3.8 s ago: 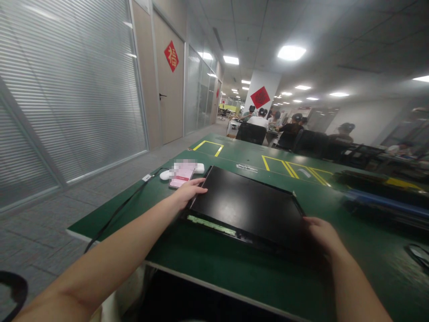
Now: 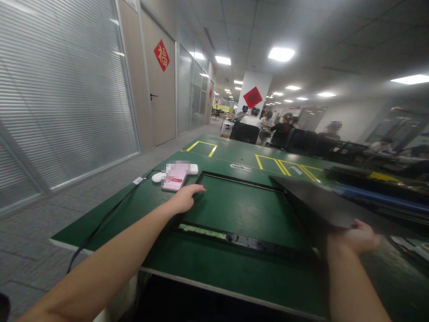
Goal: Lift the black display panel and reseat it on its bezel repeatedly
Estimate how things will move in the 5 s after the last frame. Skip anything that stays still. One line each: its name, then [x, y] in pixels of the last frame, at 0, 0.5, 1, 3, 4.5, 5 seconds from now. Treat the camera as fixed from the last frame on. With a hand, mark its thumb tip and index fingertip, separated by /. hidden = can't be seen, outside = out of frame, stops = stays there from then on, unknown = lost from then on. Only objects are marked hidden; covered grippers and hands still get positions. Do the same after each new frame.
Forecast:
black display panel: hidden hidden [323, 205] hidden [258, 194] [235, 192]
left hand: [191, 201]/[207, 192] [194, 201]/[207, 194] [197, 201]/[208, 195] [205, 202]/[209, 197] [198, 180]/[206, 174] [189, 175]/[196, 167]

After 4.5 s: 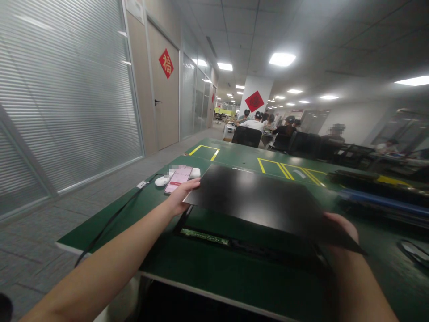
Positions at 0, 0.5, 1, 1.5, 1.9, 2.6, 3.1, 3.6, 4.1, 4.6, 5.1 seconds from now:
black display panel: [260, 199] [237, 197] [241, 202] [244, 205] stops
left hand: [201, 185]/[209, 179] [192, 179]/[199, 171] [197, 186]/[202, 178] [201, 191]/[208, 184] [203, 192]/[205, 188] stops

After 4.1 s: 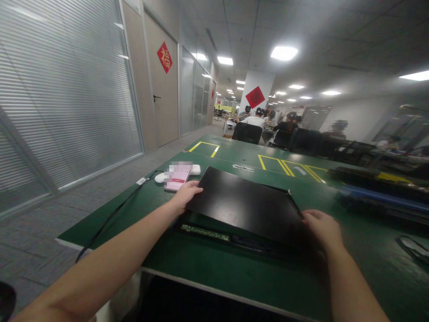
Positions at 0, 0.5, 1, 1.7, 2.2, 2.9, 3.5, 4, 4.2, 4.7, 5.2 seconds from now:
left hand: [204, 191]/[205, 185] [204, 191]/[206, 184] [204, 191]/[206, 184] [205, 189]/[206, 179] [204, 188]/[207, 183] [198, 193]/[202, 196] [199, 195]/[202, 198] [200, 197]/[201, 198] [202, 198]/[202, 196] [203, 210]/[209, 196] [195, 222]/[210, 201]
right hand: [306, 215]/[302, 216] [306, 216]/[303, 216] [307, 216]/[303, 216] [307, 216]/[302, 216] [306, 215]/[302, 216] [305, 215]/[302, 216] [305, 215]/[302, 216] [305, 215]/[303, 216] [306, 216]/[302, 216] [304, 215]/[298, 212] [293, 218]/[283, 209]

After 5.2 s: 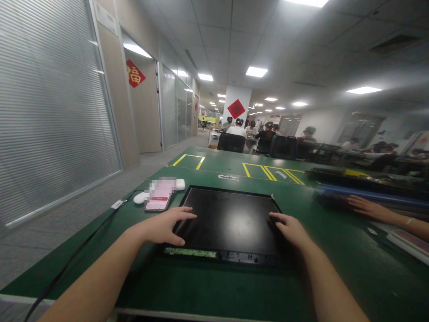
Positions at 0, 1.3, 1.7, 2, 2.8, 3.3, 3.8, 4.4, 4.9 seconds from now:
black bezel with green circuit board: [224, 256] [224, 256] [224, 256] [224, 256] [224, 256] [224, 252] [225, 246] [226, 246] [226, 250]
left hand: [180, 243]/[196, 217] [183, 239]/[199, 218] [180, 216]/[185, 214] [178, 216]/[185, 214] [179, 216]/[189, 208] [183, 214]/[188, 201] [181, 207]/[185, 194] [188, 211]/[187, 197] [187, 214]/[191, 200]

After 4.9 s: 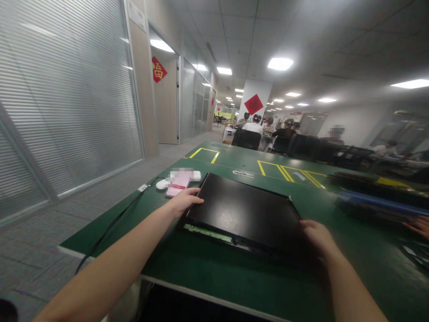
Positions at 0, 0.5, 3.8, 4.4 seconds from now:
black display panel: [245, 210] [244, 213] hidden [317, 210]
left hand: [204, 204]/[207, 191] [205, 205]/[207, 197] [191, 205]/[205, 198] [190, 206]/[205, 199]

